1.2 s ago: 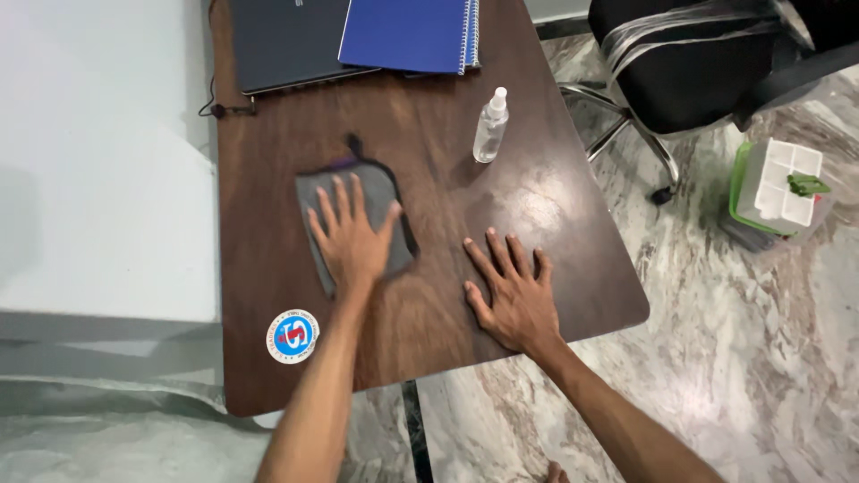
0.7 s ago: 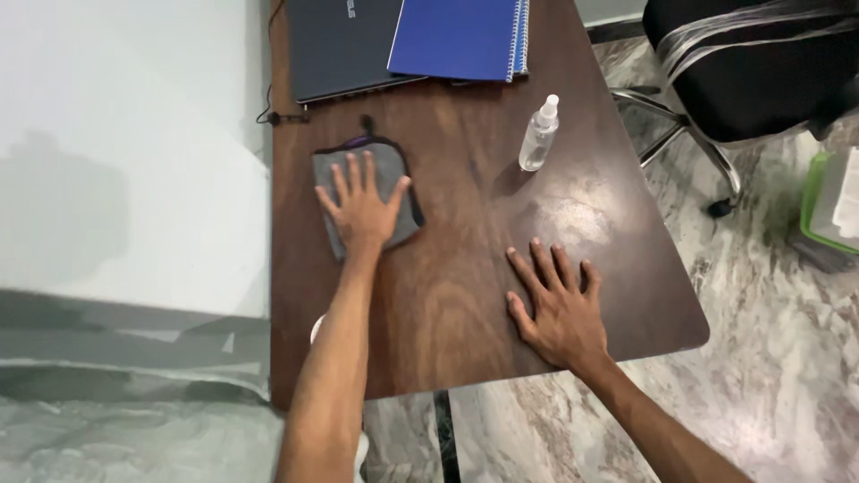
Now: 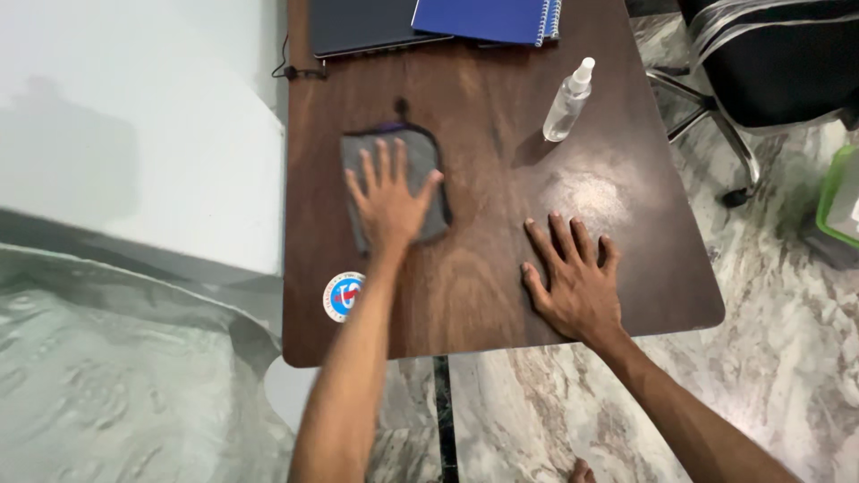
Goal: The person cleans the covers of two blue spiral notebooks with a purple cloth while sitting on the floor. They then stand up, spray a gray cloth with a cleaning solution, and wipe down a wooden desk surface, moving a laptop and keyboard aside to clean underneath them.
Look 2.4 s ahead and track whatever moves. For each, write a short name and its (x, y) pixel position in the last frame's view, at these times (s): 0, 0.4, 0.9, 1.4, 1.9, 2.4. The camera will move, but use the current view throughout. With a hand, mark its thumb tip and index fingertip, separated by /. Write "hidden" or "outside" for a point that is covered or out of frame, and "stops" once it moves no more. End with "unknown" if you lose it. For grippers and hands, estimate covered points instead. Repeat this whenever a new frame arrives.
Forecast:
gray cloth with black trim and purple underside: (395, 186) (460, 287) (348, 268) (381, 198) (427, 258) (528, 232)
left hand: (438, 177)/(395, 139) (376, 253)/(349, 226) (270, 248)/(270, 219) (302, 246)/(276, 212) (342, 250)/(317, 215) (597, 253)/(540, 188)
right hand: (529, 268)/(533, 221) (530, 266)/(534, 219) (290, 277)/(281, 221) (321, 202)/(317, 160) (378, 233)/(380, 193) (651, 230)/(665, 194)

